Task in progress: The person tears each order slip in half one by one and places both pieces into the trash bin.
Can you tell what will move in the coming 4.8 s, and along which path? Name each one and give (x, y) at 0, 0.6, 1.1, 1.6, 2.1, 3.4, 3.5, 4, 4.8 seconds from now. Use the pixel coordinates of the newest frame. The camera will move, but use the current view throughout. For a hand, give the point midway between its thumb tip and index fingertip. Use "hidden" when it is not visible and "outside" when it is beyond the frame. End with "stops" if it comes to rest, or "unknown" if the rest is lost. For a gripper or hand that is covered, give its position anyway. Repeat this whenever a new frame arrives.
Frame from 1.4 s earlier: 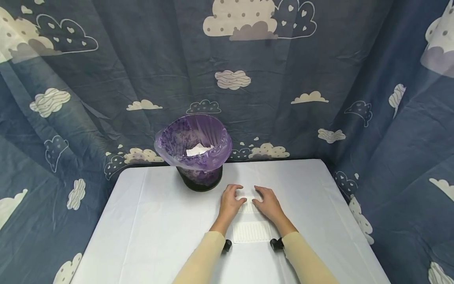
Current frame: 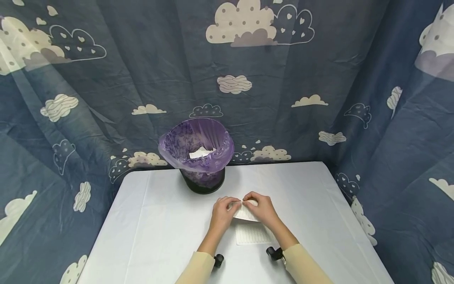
white paper order slip: (244, 212) (238, 217) (237, 221) (238, 220) (238, 218) (238, 215) stops
left hand: (247, 201) (241, 208) (240, 209) (241, 209) (242, 206) (241, 205) stops
right hand: (249, 200) (243, 207) (242, 209) (243, 208) (244, 206) (245, 205) (245, 204) (246, 204) (248, 204)

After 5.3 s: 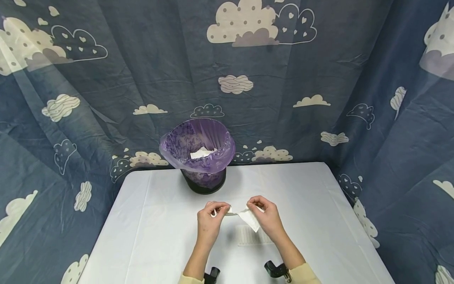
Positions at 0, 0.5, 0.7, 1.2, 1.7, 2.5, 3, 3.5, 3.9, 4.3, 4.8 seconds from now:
white paper order slip: (243, 215) (244, 216) (249, 217) (253, 216) (244, 199) (215, 146) (208, 141) (208, 144) hidden hidden hidden
left hand: (236, 204) (234, 204) (233, 205) (229, 204) (223, 188) (205, 138) (201, 133) (203, 134) (203, 134) (204, 135) (209, 149)
right hand: (253, 203) (256, 202) (258, 201) (260, 200) (251, 183) (222, 132) (217, 127) (214, 127) (212, 126) (216, 126) (236, 144)

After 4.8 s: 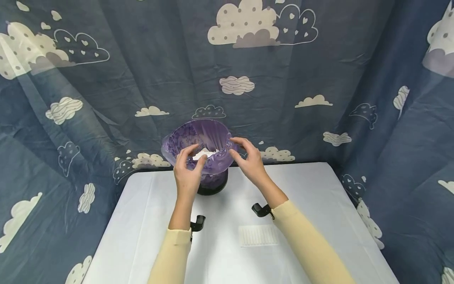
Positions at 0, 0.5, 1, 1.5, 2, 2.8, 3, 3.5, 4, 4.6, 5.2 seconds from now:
white paper order slip: (258, 235) (258, 235) (258, 235) (258, 235) (258, 235) (258, 235) (258, 235) (257, 234) (254, 230) (251, 229) (248, 228)
left hand: (210, 150) (228, 185) (235, 202) (246, 211) (256, 219) (259, 225) (259, 225) (259, 226) (255, 217) (253, 216) (251, 215)
right hand: (237, 145) (261, 181) (268, 205) (269, 216) (269, 223) (268, 227) (267, 227) (266, 225) (262, 218) (259, 216) (256, 214)

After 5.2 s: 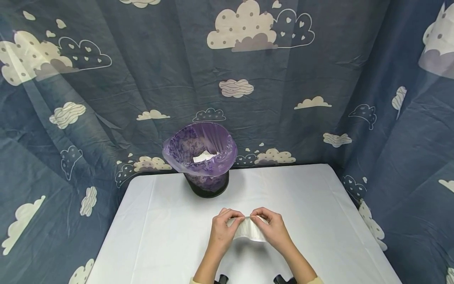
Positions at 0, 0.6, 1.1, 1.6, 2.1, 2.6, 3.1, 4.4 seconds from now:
white paper order slip: (248, 229) (248, 228) (248, 226) (248, 224) (248, 224) (247, 223) (249, 222) (259, 224)
left hand: (251, 216) (251, 215) (249, 213) (248, 212) (245, 212) (241, 212) (239, 211) (229, 208)
right hand: (256, 215) (256, 214) (257, 211) (258, 210) (259, 210) (260, 210) (263, 209) (267, 208)

